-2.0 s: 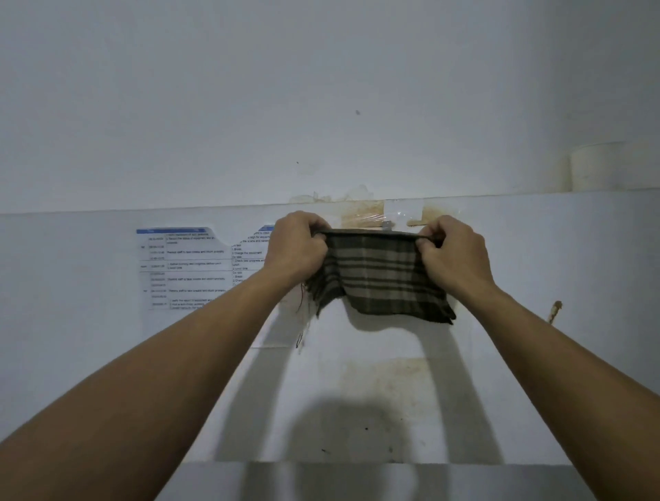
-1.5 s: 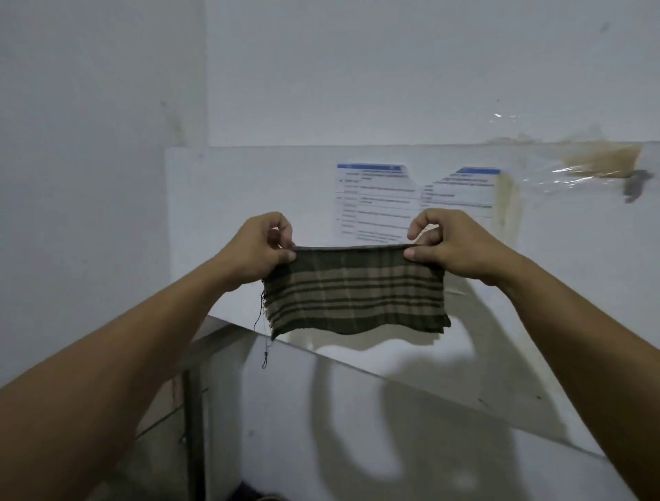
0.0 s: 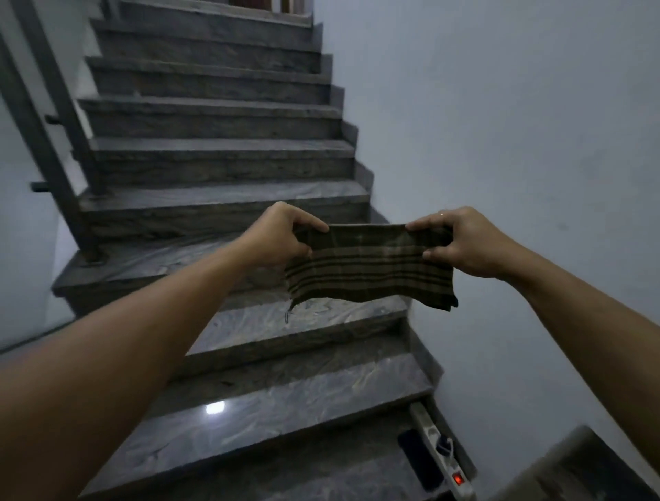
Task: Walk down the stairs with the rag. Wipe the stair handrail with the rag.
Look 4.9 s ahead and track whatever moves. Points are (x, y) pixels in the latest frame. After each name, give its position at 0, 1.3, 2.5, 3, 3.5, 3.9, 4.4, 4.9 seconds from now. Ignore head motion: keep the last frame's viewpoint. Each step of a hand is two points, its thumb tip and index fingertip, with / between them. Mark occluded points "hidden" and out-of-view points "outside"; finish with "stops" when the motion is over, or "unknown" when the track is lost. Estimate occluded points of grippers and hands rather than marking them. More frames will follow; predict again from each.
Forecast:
green plaid rag: (370, 263) outside outside outside outside outside outside outside
left hand: (312, 254)/(328, 227) outside outside outside outside outside outside outside
right hand: (422, 255)/(406, 228) outside outside outside outside outside outside outside

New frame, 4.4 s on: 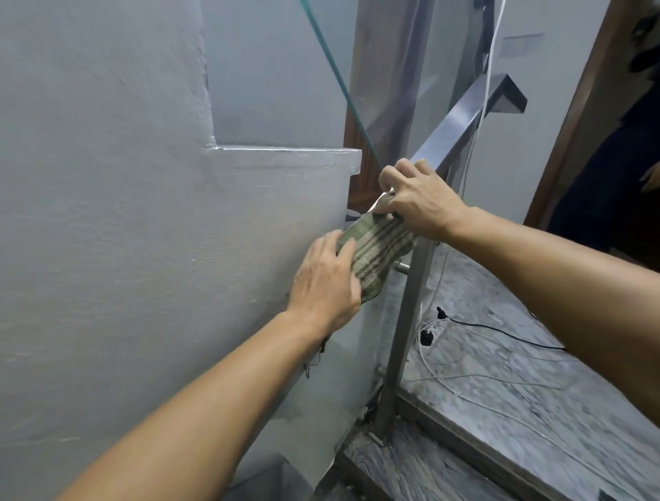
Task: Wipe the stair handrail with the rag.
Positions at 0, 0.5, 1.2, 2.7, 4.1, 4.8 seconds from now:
green plaid rag: (369, 251) (327, 294) outside hidden hidden hidden
left hand: (350, 273)/(350, 245) (327, 322)/(302, 281) outside/(119, 499) unknown
right hand: (397, 211)/(380, 216) (356, 277)/(334, 243) (215, 495)/(185, 433) unknown

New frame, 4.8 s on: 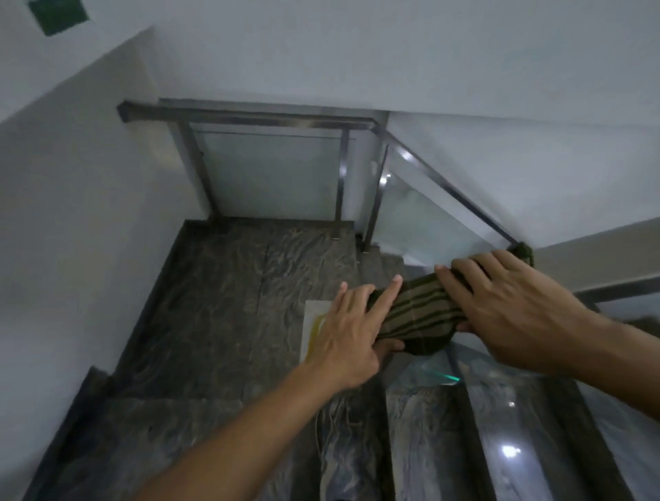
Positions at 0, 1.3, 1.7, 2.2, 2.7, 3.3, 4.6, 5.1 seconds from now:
green plaid rag: (423, 312) (382, 312) (352, 328) (316, 351) (308, 346) (315, 324) (364, 319) (384, 319)
left hand: (403, 339)/(394, 273) (331, 345)/(378, 293) (333, 340)/(348, 295) (308, 335)/(325, 341) (291, 338)/(323, 337) (312, 318)/(337, 313) (379, 319)/(398, 330) (408, 320)/(420, 329)
right hand: (458, 318)/(450, 264) (434, 337)/(435, 278) (361, 368)/(375, 308) (296, 374)/(325, 364) (287, 353)/(318, 374) (300, 324)/(317, 343) (320, 303)/(338, 318) (354, 306)/(377, 311)

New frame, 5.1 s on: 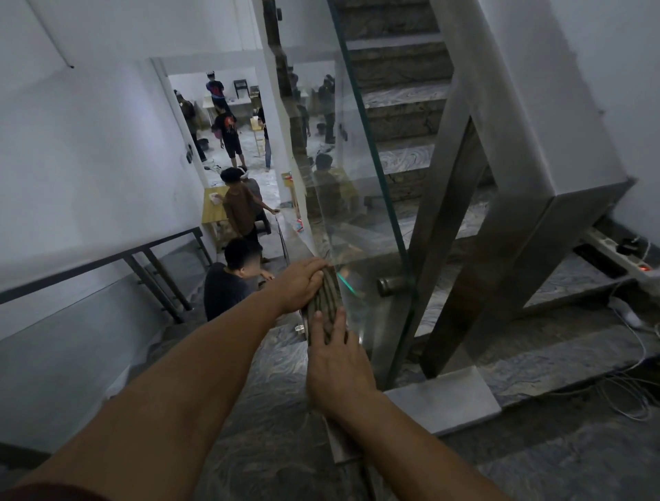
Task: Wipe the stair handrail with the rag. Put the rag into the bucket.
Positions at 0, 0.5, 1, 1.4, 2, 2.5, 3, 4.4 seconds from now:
green plaid rag: (324, 303) (338, 357) (400, 418) (441, 410) (513, 413) (641, 393) outside outside
left hand: (320, 271)/(325, 261) (327, 335)/(328, 299) (385, 443)/(357, 382) (403, 469)/(414, 420) (478, 443)/(480, 402) (590, 374)/(587, 378) outside outside
right hand: (313, 352)/(320, 306) (326, 458)/(328, 403) (445, 452)/(428, 421) (489, 426)/(475, 406) (571, 434)/(556, 415) outside outside outside

